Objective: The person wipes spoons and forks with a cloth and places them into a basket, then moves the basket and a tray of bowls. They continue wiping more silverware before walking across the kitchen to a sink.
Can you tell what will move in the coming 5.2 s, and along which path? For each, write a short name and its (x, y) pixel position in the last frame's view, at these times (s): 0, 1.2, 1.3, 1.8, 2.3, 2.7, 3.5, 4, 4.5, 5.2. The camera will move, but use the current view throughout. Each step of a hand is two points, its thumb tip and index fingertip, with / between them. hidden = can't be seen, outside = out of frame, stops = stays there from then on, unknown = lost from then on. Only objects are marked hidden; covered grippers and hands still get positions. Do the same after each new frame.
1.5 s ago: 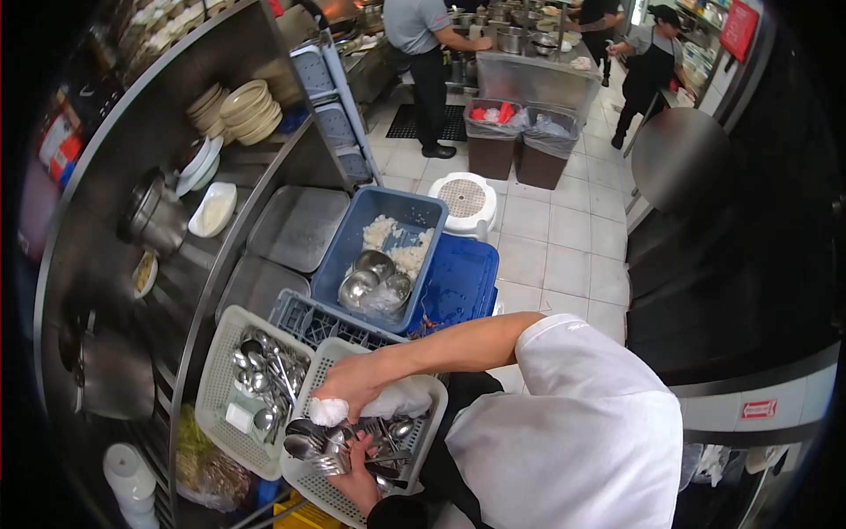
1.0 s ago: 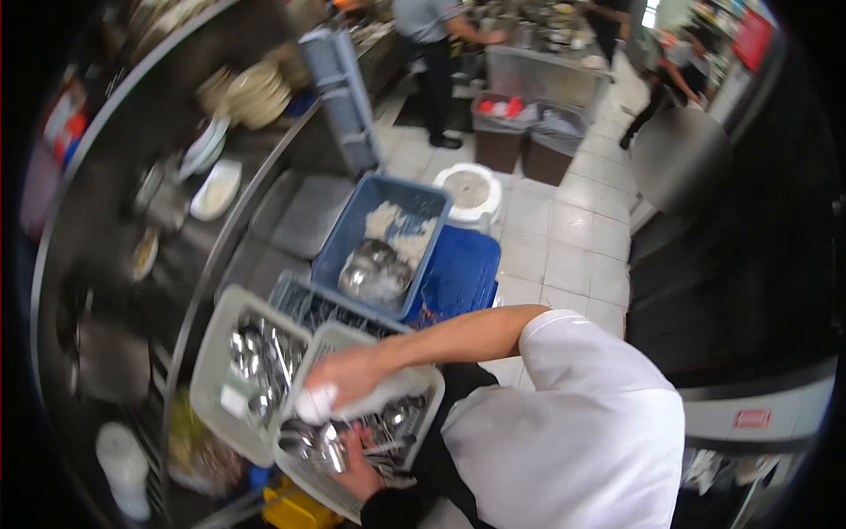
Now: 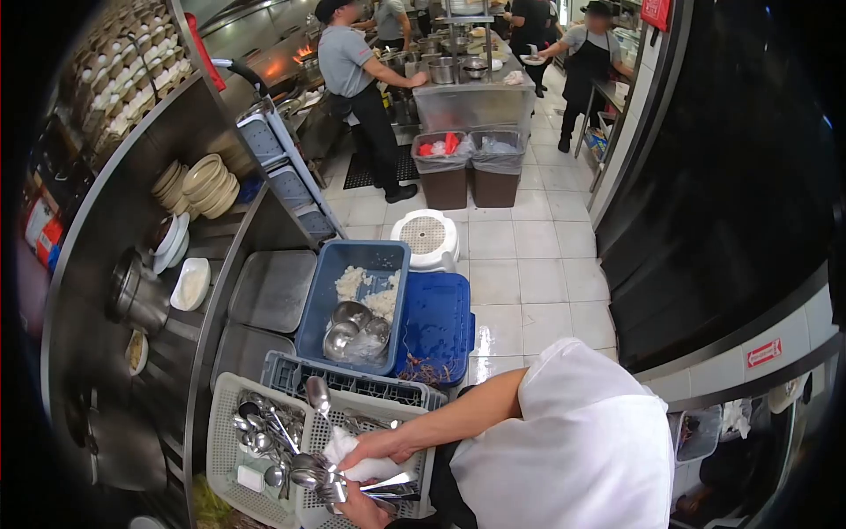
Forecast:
white cloth: (364, 462) (336, 464) (339, 477) (331, 478) (353, 475) (344, 474) (350, 467) (348, 483) (348, 499) (332, 502)
bunch of spoons and forks: (333, 484) (324, 512) (323, 508) (324, 527) (315, 504) (318, 515) (328, 501) (330, 520) outside outside
left hand: (344, 476)/(342, 473) (331, 494)/(330, 491) (337, 497)/(337, 494) (327, 515)/(330, 509) (336, 495)/(339, 491) (333, 500)/(337, 501) (340, 490)/(352, 491) (341, 509)/(339, 510) outside (338, 527)/(341, 526)
right hand: (336, 459)/(338, 464) (297, 443)/(304, 457) (306, 464)/(315, 476) (293, 480)/(299, 476) (311, 486)/(309, 483) (289, 451)/(293, 452) (299, 448)/(305, 457) (307, 472)/(312, 480) (310, 479)/(318, 492) (288, 479)/(302, 492)

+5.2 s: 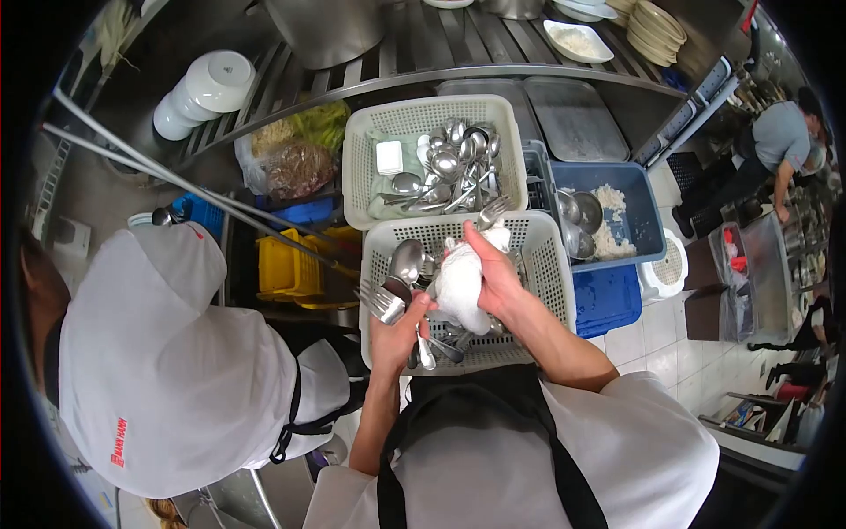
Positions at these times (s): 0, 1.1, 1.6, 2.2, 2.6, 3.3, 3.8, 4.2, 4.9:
white cloth: (460, 282) (464, 257) (472, 285) (464, 295) (472, 272) (458, 343) outside outside outside
bunch of spoons and forks: (394, 299) (407, 266) (424, 275) (413, 282) (356, 295) (415, 387) outside outside outside
large round steel serving spoon: (407, 263) (412, 229) (430, 234) (424, 244) (367, 245) (325, 470) outside outside outside
left hand: (427, 297)/(425, 297) (437, 264)/(442, 263) (448, 271)/(456, 280) (443, 281)/(446, 287) (377, 275)/(385, 269) (436, 363)/(443, 367) outside/(450, 525) outside outside
right hand: (471, 222)/(455, 240) (465, 245)/(470, 234) (480, 241)/(465, 237) (453, 261)/(448, 264) (470, 214)/(461, 223) (423, 316)/(422, 318) outside outside outside

